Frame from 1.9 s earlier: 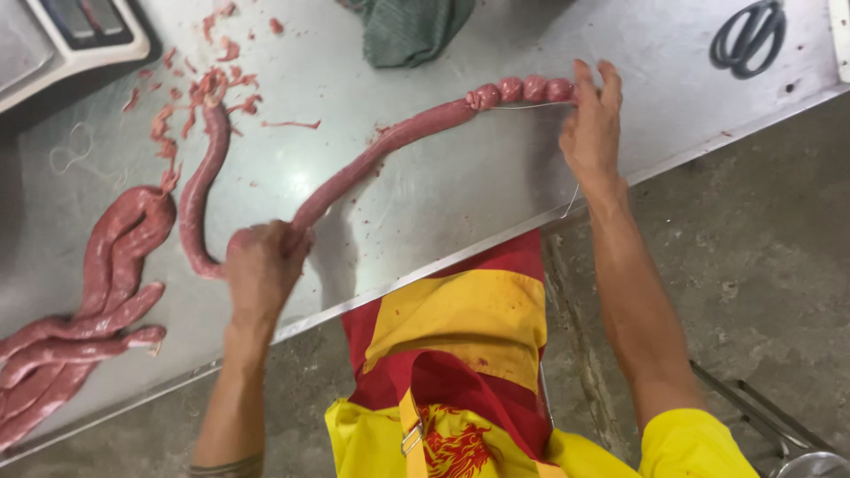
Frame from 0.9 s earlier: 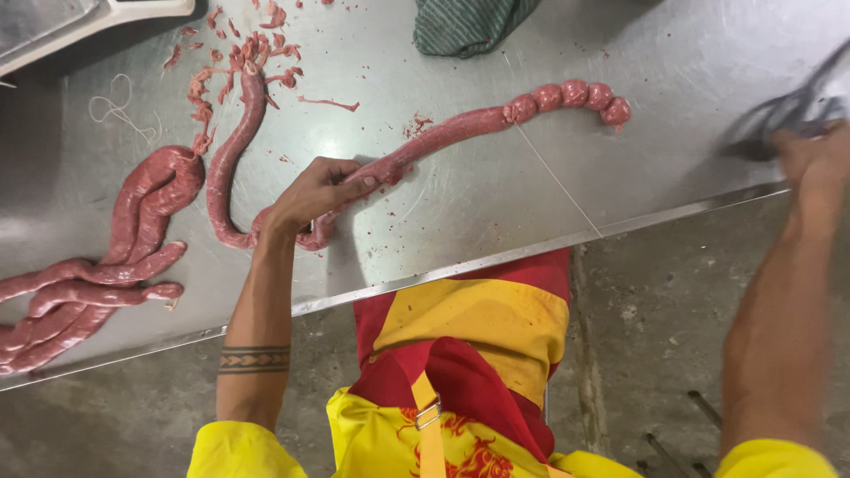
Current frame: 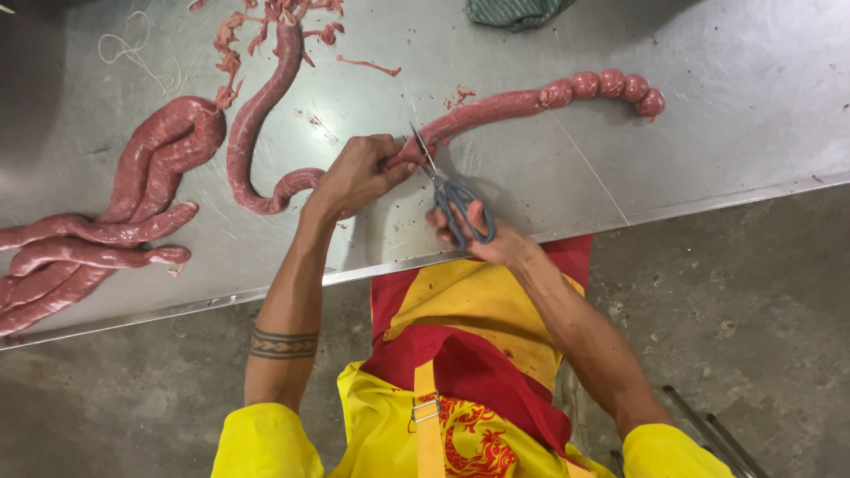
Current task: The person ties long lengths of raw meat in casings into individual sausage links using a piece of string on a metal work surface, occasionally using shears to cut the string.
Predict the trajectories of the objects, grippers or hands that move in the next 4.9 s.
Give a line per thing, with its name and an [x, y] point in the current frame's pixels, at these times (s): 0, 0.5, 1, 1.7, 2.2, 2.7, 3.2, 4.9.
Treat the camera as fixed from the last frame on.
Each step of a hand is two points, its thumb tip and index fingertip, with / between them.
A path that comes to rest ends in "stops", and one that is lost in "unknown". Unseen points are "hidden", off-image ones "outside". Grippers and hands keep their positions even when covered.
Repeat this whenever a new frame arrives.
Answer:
sausage length with tied round links: [525, 102] [546, 111] [549, 110] [540, 90] [556, 98] [538, 104] [554, 87] [541, 108]
long untied sausage length: [243, 190] [251, 184] [267, 203] stops
gray-handled shears: [446, 193] [472, 170] [784, 144] [817, 126] stops
left hand: [409, 170]/[397, 168] [378, 164]/[381, 158] [442, 155]/[427, 134] [467, 164]/[490, 176] [350, 189]/[354, 197] unknown
right hand: [486, 204]/[439, 219] [503, 179]/[467, 209] [760, 180]/[791, 177] [581, 98]/[600, 59] [612, 112]/[638, 67] [606, 139]/[626, 102] [606, 105]/[624, 77] [595, 181]/[619, 181]

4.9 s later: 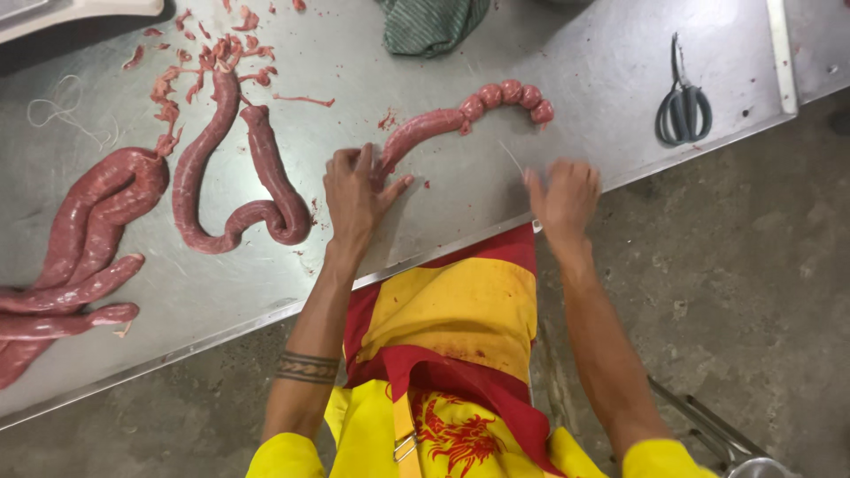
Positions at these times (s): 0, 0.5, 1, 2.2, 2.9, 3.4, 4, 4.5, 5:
sausage length with tied round links: [467, 113] [459, 103] [472, 102] [464, 118] [474, 123] [456, 136] [445, 115] [454, 128] [453, 129]
long white string: [518, 166] [548, 233] [541, 159] [528, 180] [549, 268] [514, 179] [503, 254] [510, 269] [500, 180]
left hand: [405, 183]/[374, 151] [451, 130]/[468, 123] [443, 134]/[444, 81] [440, 148]/[432, 143] [442, 151]/[440, 142] [420, 163]/[410, 123] [413, 146]/[420, 116] [433, 165]/[433, 138] [434, 163]/[402, 136]
right hand: [531, 175]/[551, 171] [632, 332]/[620, 324] [586, 141]/[610, 123] [574, 152]/[600, 133] [680, 377]/[668, 350] [575, 158]/[588, 143] [598, 389]/[589, 391] [578, 346]/[581, 346] [553, 147]/[586, 114]

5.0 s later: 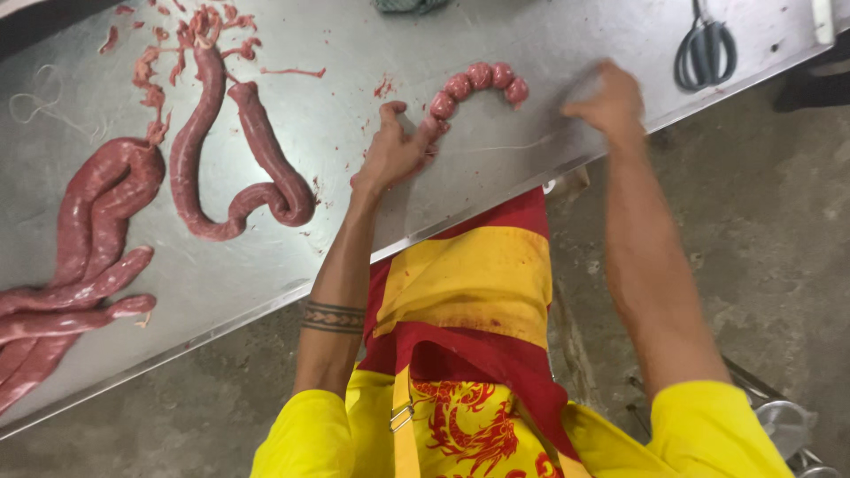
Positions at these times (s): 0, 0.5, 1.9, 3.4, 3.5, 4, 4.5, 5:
sausage length with tied round links: [450, 96] [421, 101] [409, 114] [496, 59] [500, 53] [486, 57] [488, 55] [487, 48]
long white string: [505, 147] [509, 221] [505, 159] stops
left hand: [432, 134]/[397, 109] [406, 139]/[388, 103] [391, 181]/[371, 146] [453, 40]/[457, 20] [435, 72]/[449, 41] [394, 129]/[392, 120] outside outside
right hand: [561, 106]/[596, 66] [630, 321]/[603, 290] [695, 295]/[700, 295] [560, 60]/[565, 19] [559, 61]/[564, 19] [557, 56]/[558, 17] [548, 62]/[556, 25] [541, 62]/[554, 22]

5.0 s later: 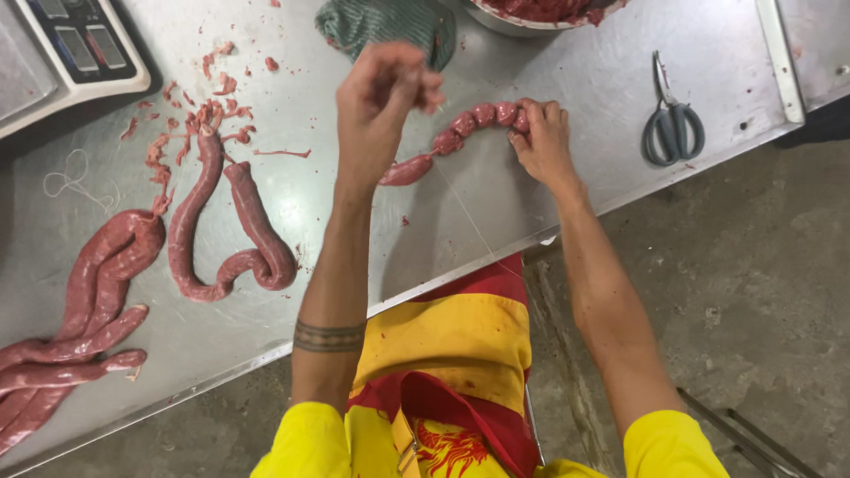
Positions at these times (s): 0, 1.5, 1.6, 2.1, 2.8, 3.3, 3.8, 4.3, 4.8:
sausage length with tied round links: [462, 126] [455, 139] [460, 136] [452, 143] [456, 151] [447, 147] [438, 150] [458, 138] [444, 139]
long white string: [475, 226] [575, 237] [595, 216] [445, 174] [580, 293] [535, 194] [450, 258] [612, 369] [494, 239]
left hand: [409, 86]/[414, 71] [412, 193]/[434, 160] [408, 187]/[417, 143] [396, 171]/[391, 156] [413, 199]/[425, 190] [400, 208]/[390, 164] [384, 194]/[376, 180] [424, 212]/[433, 205] [388, 196]/[378, 190]
right hand: [512, 136]/[520, 103] [762, 366]/[773, 348] [773, 291]/[779, 272] [427, 253]/[422, 201] [661, 374]/[653, 346] [622, 185]/[645, 160] [504, 316]/[496, 292] [677, 345]/[667, 326] [502, 156]/[534, 110]

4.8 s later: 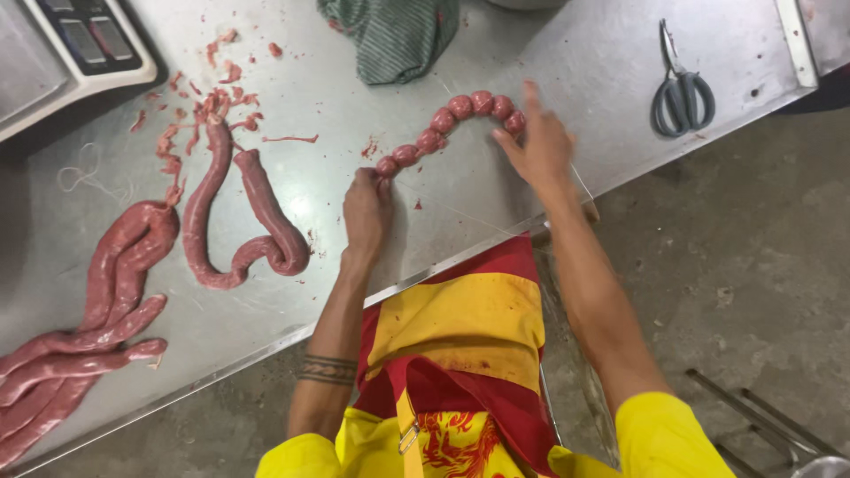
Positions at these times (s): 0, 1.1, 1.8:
sausage length with tied round links: [442, 122] [446, 111] [416, 131]
long white string: [494, 226] [454, 209] [504, 217]
left hand: [385, 182]/[375, 176] [386, 194]/[392, 207] [359, 198]/[365, 212]
right hand: [502, 140]/[535, 90] [409, 156]/[400, 147] [601, 220]/[621, 200]

